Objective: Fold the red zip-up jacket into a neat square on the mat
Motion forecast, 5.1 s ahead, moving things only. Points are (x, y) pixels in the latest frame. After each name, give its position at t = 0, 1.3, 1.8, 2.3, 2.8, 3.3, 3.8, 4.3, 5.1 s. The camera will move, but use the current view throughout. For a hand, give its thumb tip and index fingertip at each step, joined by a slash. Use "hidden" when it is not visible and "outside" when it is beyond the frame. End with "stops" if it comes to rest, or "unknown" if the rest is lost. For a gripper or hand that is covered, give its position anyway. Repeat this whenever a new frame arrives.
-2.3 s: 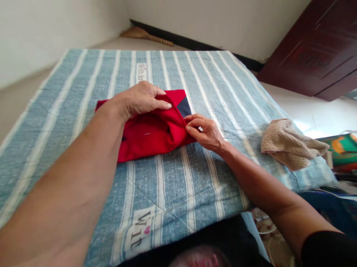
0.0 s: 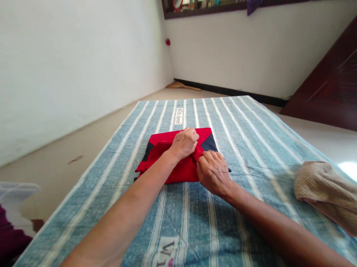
left hand: (195, 141)/(196, 144) (190, 148)/(192, 151) (186, 148)/(190, 152) unknown
right hand: (200, 161)/(200, 167) (200, 162)/(201, 167) (200, 163)/(201, 169) (198, 163)/(202, 167) (192, 154)/(196, 157) (169, 148)/(164, 146) (164, 143)/(166, 143) (166, 142)/(170, 140) (172, 146)/(163, 148)

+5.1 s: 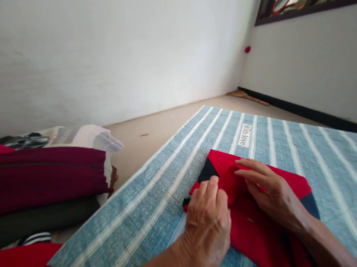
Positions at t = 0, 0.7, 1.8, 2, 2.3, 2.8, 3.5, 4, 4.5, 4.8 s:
red zip-up jacket with navy panels: (252, 206) (251, 205) (246, 211) (242, 215) (237, 215) (237, 213) (239, 215) (240, 215) (241, 212) (242, 211)
left hand: (221, 208)/(225, 198) (222, 221)/(227, 205) (186, 227)/(190, 214) (186, 223)/(192, 209) (193, 220)/(199, 203) (205, 216)/(208, 211) (206, 219)/(202, 217) (205, 217)/(214, 209) (203, 219)/(205, 224) (205, 219)/(205, 218)
right hand: (248, 180)/(233, 175) (244, 187)/(228, 184) (197, 216)/(199, 217) (195, 217)/(202, 218) (198, 215)/(204, 216) (205, 209)/(213, 212) (200, 214)/(214, 208) (201, 217)/(213, 207) (207, 212)/(216, 205) (208, 209)/(214, 201)

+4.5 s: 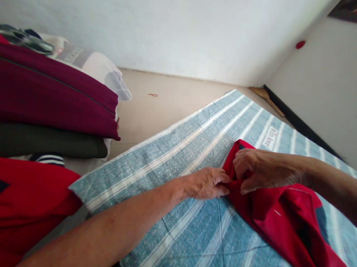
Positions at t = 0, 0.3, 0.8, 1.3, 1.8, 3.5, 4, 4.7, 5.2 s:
red zip-up jacket with navy panels: (279, 202) (280, 202) (280, 203) (281, 204) (281, 204) (278, 192) (287, 192) (296, 196) (295, 195)
left hand: (227, 195)/(230, 199) (232, 196)/(230, 195) (228, 197)/(227, 198) (227, 195)/(229, 195) (228, 194)/(226, 188) unknown
right hand: (240, 191)/(253, 188) (240, 189)/(252, 184) (238, 189)/(244, 190) (231, 189)/(232, 188) (224, 185)/(227, 180) outside/(346, 261) outside outside/(330, 264) (317, 253)/(324, 235)

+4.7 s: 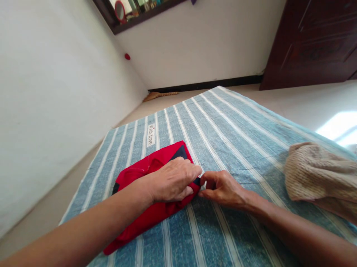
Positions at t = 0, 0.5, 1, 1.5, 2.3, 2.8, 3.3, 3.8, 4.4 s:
left hand: (190, 189)/(196, 185) (183, 190)/(183, 190) (183, 190)/(179, 193) (188, 189)/(182, 192) (187, 187)/(184, 191) (188, 187)/(184, 190) (191, 188)/(186, 193) (195, 192)/(190, 196) unknown
right hand: (203, 194)/(202, 191) (197, 193)/(190, 179) (190, 194)/(187, 186) (193, 194)/(190, 189) (193, 192)/(195, 190) unknown

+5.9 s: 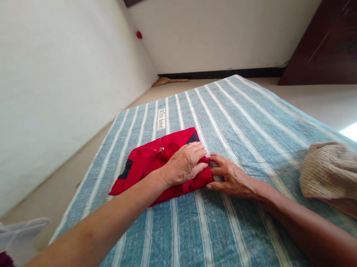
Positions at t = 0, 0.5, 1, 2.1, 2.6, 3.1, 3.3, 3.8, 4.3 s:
red zip-up jacket with navy panels: (162, 166) (163, 166) (163, 170) (162, 177) (164, 174) (162, 175) (162, 174) (162, 172) (160, 171)
left hand: (206, 165)/(208, 158) (208, 165)/(208, 160) (201, 169)/(201, 157) (173, 185)/(170, 173) (123, 204)/(127, 197) (123, 204)/(125, 196) (124, 205)/(124, 196) (125, 204)/(122, 196) (183, 158)/(191, 152)
right hand: (207, 188)/(205, 182) (209, 183)/(213, 188) (216, 189)/(209, 180) (220, 183)/(216, 176) (211, 181)/(215, 178) (203, 179)/(214, 181) (206, 178)/(215, 179) (206, 178)/(214, 180) (206, 177)/(209, 179)

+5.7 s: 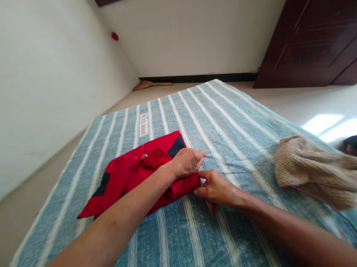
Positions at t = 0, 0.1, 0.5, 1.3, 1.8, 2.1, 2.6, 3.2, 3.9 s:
red zip-up jacket with navy panels: (146, 176) (146, 175) (146, 175) (146, 175) (145, 180) (147, 181) (151, 184) stops
left hand: (203, 159)/(201, 162) (203, 158)/(202, 161) (203, 158)/(202, 161) (203, 160)/(201, 162) (200, 158)/(201, 157) (189, 173)/(190, 161) (189, 198)/(189, 181) (154, 223)/(148, 208) (122, 225)/(112, 211)
right hand: (196, 194)/(190, 187) (196, 193)/(191, 190) (196, 189)/(191, 189) (197, 189)/(193, 192) (195, 180)/(195, 192) (195, 181)/(198, 193) (194, 185)/(202, 180) (198, 185)/(192, 179) (199, 184)/(192, 179)

